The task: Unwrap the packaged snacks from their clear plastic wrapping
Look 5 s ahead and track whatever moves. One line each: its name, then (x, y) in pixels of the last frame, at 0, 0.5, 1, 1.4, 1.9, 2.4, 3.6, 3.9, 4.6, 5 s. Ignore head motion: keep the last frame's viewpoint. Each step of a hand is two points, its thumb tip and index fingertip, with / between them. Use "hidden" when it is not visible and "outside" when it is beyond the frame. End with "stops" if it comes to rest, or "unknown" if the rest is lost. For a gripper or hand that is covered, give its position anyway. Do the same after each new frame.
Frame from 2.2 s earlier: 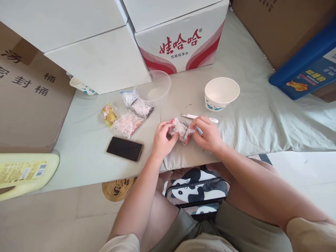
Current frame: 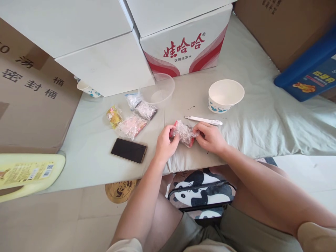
clear plastic wrap sheet: (185, 132) (186, 132) (185, 132) (189, 131) (187, 131) (187, 133) (174, 134) (176, 136) (177, 139) (177, 139)
left hand: (177, 135)/(176, 131) (177, 135)/(176, 131) (172, 134)/(175, 128) (176, 133)/(174, 134) (167, 135)/(165, 122) (167, 128)/(167, 134) (157, 120)/(159, 129) (158, 120)/(160, 130) (162, 120)/(162, 132) (163, 122)/(162, 132)
right hand: (198, 135)/(195, 135) (198, 134)/(195, 136) (200, 133)/(197, 134) (208, 128)/(204, 125) (211, 126)/(207, 116) (210, 126)/(204, 126) (191, 143)/(182, 134) (194, 143)/(183, 130) stops

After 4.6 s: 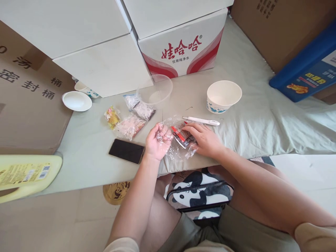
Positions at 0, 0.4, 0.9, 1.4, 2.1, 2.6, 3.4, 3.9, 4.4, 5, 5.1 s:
red and brown snack packet: (182, 137) (182, 136) (188, 133) (207, 112) (215, 113) (198, 113) (161, 83) (156, 94) stops
clear plastic wrap sheet: (175, 139) (175, 139) (177, 139) (177, 126) (178, 136) (181, 140) (181, 149) (182, 153) (186, 140) (188, 143) (188, 146)
left hand: (159, 121)/(159, 132) (161, 122)/(160, 132) (160, 124)/(158, 132) (143, 124)/(142, 131) (143, 128)/(141, 136) (169, 133)/(165, 139) (172, 141)/(167, 148) (162, 132)/(159, 128) (182, 152)/(187, 152) (174, 148)/(172, 154) (175, 147)/(174, 154)
right hand: (194, 143)/(182, 130) (194, 143)/(182, 131) (194, 139)/(184, 126) (208, 115)/(204, 110) (225, 108)/(216, 108) (204, 115)/(199, 108) (155, 85)/(160, 87) (195, 159)/(190, 157) (199, 151)/(197, 150) (201, 153)/(204, 131) (202, 153)/(201, 140)

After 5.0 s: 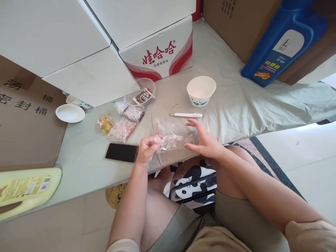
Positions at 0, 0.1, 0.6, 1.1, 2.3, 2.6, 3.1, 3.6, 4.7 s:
clear plastic wrap sheet: (172, 136) (173, 139) (174, 138) (173, 143) (179, 135) (179, 135) (180, 131) (174, 127) (180, 141)
left hand: (160, 142)/(160, 148) (162, 141)/(162, 148) (152, 129)/(155, 136) (168, 139)/(158, 131) (171, 139)/(170, 138) (171, 138)/(169, 137) (169, 134)/(165, 133) (145, 127)/(148, 129) (168, 150)/(169, 142)
right hand: (185, 143)/(185, 123) (185, 142)/(184, 132) (190, 132)/(193, 128) (181, 148)/(178, 132) (188, 131)/(190, 131) (190, 129)/(191, 127) (193, 127)/(196, 122) (191, 128)/(195, 123) (199, 122)/(196, 130)

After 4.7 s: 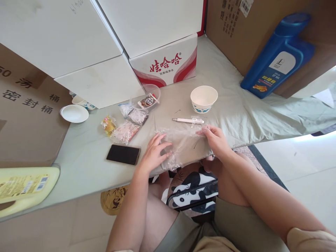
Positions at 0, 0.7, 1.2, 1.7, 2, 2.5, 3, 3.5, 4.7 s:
clear plastic wrap sheet: (183, 145) (178, 138) (175, 143) (180, 141) (180, 142) (178, 143) (177, 139) (179, 133) (177, 141)
left hand: (170, 154)/(172, 146) (159, 135)/(156, 136) (155, 135)/(152, 135) (161, 140)/(163, 138) (159, 137)/(160, 134) (166, 141)/(167, 140) (157, 136)/(160, 139) (159, 137)/(158, 135) (159, 139)/(159, 137)
right hand: (202, 127)/(199, 135) (198, 136)/(196, 127) (196, 134)/(193, 135) (199, 130)/(199, 132) (199, 132)/(198, 133) (192, 141)/(191, 140) (195, 140)/(191, 129) (194, 131)/(194, 142) (192, 142)/(189, 130)

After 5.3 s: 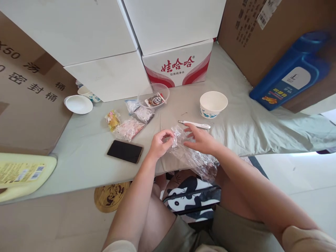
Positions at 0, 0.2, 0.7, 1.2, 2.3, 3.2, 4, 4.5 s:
clear plastic wrap sheet: (193, 154) (186, 157) (183, 141) (183, 141) (180, 140) (181, 135) (180, 138) (178, 137)
left hand: (175, 139)/(173, 139) (175, 136)/(174, 137) (164, 126)/(162, 123) (178, 132)/(175, 132) (175, 134)/(170, 130) (177, 136)/(174, 134) (174, 134)/(172, 132) (177, 135)/(173, 133)
right hand: (185, 144)/(183, 127) (183, 149)/(182, 149) (188, 136)/(185, 135) (187, 132)/(186, 135) (186, 135)/(187, 127) (187, 131)/(186, 127) (185, 135)/(187, 136) (182, 141)/(183, 138)

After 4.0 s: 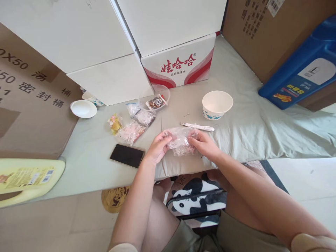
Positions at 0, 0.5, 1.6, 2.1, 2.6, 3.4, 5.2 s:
clear plastic wrap sheet: (181, 141) (179, 141) (180, 143) (178, 140) (183, 143) (183, 131) hidden
left hand: (174, 138)/(173, 135) (177, 139)/(174, 136) (178, 140)/(176, 139) (175, 136)/(170, 136) (172, 138)/(169, 135) (170, 135)/(164, 131) (176, 141)/(177, 142)
right hand: (185, 139)/(188, 140) (183, 145)/(185, 141) (183, 143)/(185, 144) (186, 139)/(187, 142) (193, 136)/(192, 137) (191, 134)/(195, 132) (209, 108)/(211, 111)

